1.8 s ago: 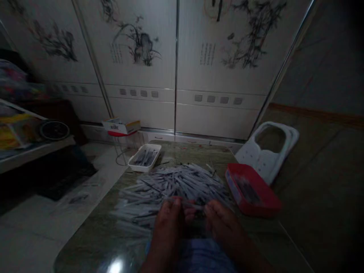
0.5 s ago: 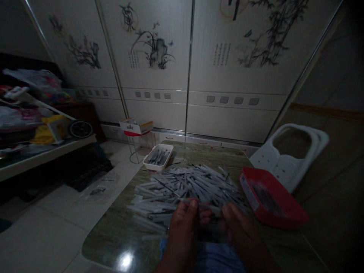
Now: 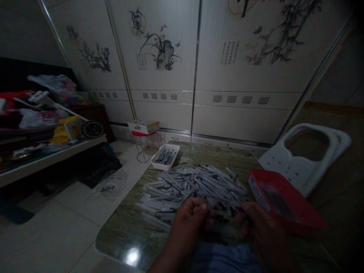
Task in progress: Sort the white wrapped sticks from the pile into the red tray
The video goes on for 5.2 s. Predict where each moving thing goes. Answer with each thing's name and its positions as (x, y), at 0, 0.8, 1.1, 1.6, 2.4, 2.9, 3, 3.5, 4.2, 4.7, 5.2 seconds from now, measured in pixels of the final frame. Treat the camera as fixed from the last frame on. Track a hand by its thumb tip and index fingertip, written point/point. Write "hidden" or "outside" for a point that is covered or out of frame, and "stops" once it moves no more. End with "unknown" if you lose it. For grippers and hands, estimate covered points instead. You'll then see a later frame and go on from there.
white wrapped stick: (223, 212) hidden hidden hidden (209, 211) (207, 211) (207, 211) (210, 215) (211, 209) (218, 199) (282, 200)
left hand: (207, 204)/(206, 207) (163, 208)/(163, 208) (164, 208)/(165, 210) (170, 200)/(171, 204) (187, 200)/(186, 204) (194, 194)/(198, 196) (196, 195)/(199, 196) (199, 198)/(198, 196) (198, 196)/(199, 193) (195, 190)/(187, 183) (186, 188)/(181, 185)
right hand: (243, 203)/(239, 217) (250, 199)/(248, 216) (249, 199)/(247, 215) (248, 201)/(245, 217) (234, 211)/(232, 221) (216, 223)/(208, 213) (216, 223)/(209, 214) (218, 226)/(208, 218) (222, 219)/(213, 214) (247, 206)/(240, 206) (296, 205)/(289, 199)

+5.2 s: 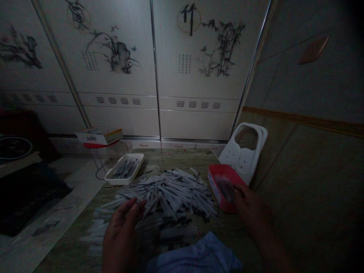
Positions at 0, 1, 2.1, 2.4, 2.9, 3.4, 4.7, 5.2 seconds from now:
white wrapped stick: hidden hidden (171, 224) (156, 219) (149, 217) (148, 217) (148, 210) hidden
left hand: (140, 203)/(138, 200) (143, 208)/(141, 207) (169, 225)/(174, 224) (146, 207)/(152, 211) (138, 207)/(142, 210) (139, 206)/(143, 210) (140, 206)/(145, 200) (160, 221)/(166, 208)
right hand: (237, 191)/(233, 187) (193, 226)/(189, 227) (178, 232)/(175, 231) (197, 233)/(196, 234) (201, 244)/(199, 245) (199, 233)/(199, 235) (205, 202)/(209, 202) (216, 198)/(220, 196)

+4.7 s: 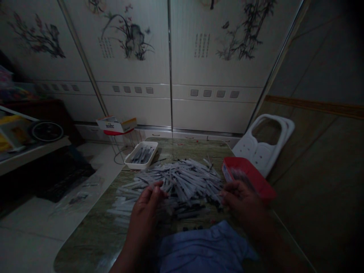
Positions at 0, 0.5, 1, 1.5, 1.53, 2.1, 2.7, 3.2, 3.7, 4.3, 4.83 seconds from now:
white wrapped stick: (165, 193) hidden hidden hidden hidden hidden (197, 205) (199, 207) (198, 210) (198, 208) (198, 207)
left hand: (158, 188)/(162, 183) (176, 204)/(182, 193) (180, 207)/(187, 197) (188, 212)/(194, 201) (187, 211)/(193, 200) (183, 205)/(188, 196) (189, 214)/(196, 204) (189, 217)/(197, 207) (190, 217)/(199, 209) (192, 220)/(201, 209) (193, 219)/(202, 211)
right hand: (221, 191)/(225, 192) (236, 188)/(240, 187) (225, 195)/(226, 194) (213, 198)/(211, 204) (212, 200)/(211, 206) (207, 229)/(202, 229) (209, 214)/(207, 216) (211, 217)/(209, 219) (210, 218)/(208, 220) (206, 212)/(206, 219) (204, 207)/(203, 217)

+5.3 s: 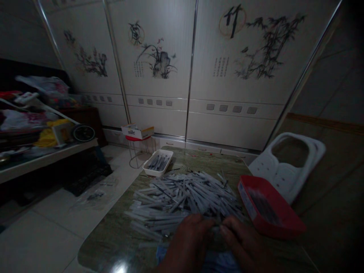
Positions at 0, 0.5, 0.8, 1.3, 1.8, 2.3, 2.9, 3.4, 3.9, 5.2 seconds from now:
white wrapped stick: (217, 226) (215, 225) (216, 224) (217, 225) (216, 226) (182, 202) (174, 203) (172, 202) (175, 203) (193, 214)
left hand: (209, 239)/(219, 231) (210, 237)/(219, 232) (208, 235)/(217, 228) (209, 237)/(218, 230) (207, 235)/(216, 226) (182, 199)/(181, 190) (170, 194)/(168, 191) (167, 194)/(165, 192) (170, 195)/(168, 195) (181, 199)/(179, 198)
right hand: (222, 230)/(224, 243) (222, 229)/(226, 244) (226, 227)/(225, 239) (223, 227)/(225, 241) (221, 227)/(226, 245) (239, 231)/(238, 235) (237, 233)/(234, 235) (224, 220)/(222, 221) (223, 220)/(222, 220) (210, 229)/(207, 228)

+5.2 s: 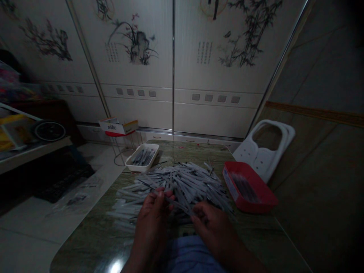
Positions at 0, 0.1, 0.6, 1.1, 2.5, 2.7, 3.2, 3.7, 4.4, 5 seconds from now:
white wrapped stick: (178, 205) (180, 206) (181, 206) (184, 208) (253, 171) (250, 172) (240, 184) hidden hidden hidden
left hand: (165, 192)/(164, 191) (167, 193)/(165, 192) (173, 193)/(173, 198) (174, 195)/(175, 200) (179, 195)/(179, 198) (173, 192)/(173, 195) (172, 190)/(171, 192) (168, 188)/(167, 191) (144, 186)/(145, 189) (141, 189)/(143, 192)
right hand: (195, 217)/(192, 216) (195, 218)/(192, 216) (195, 217)/(192, 218) (199, 217)/(194, 218) (251, 173)/(249, 171) (246, 171)/(247, 171) (239, 182)/(241, 180) (239, 183)/(240, 179) (214, 200)/(214, 205) (191, 209)/(194, 213)

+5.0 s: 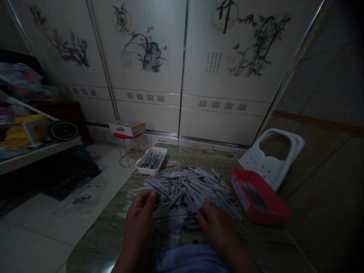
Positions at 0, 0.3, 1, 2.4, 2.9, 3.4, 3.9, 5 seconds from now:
white wrapped stick: hidden hidden (175, 204) (179, 204) (184, 204) (187, 206) (203, 211) (176, 197)
left hand: (155, 192)/(156, 195) (160, 194)/(160, 196) (166, 193)/(168, 197) (171, 194)/(170, 198) (174, 194)/(175, 199) (178, 195)/(178, 200) (196, 203)/(197, 208) (172, 197)/(172, 197)
right hand: (201, 216)/(204, 220) (206, 214)/(208, 219) (225, 227)/(221, 228) (224, 229)/(223, 233) (222, 225)/(220, 230) (224, 223)/(222, 227) (218, 223)/(211, 218) (231, 217)/(227, 218)

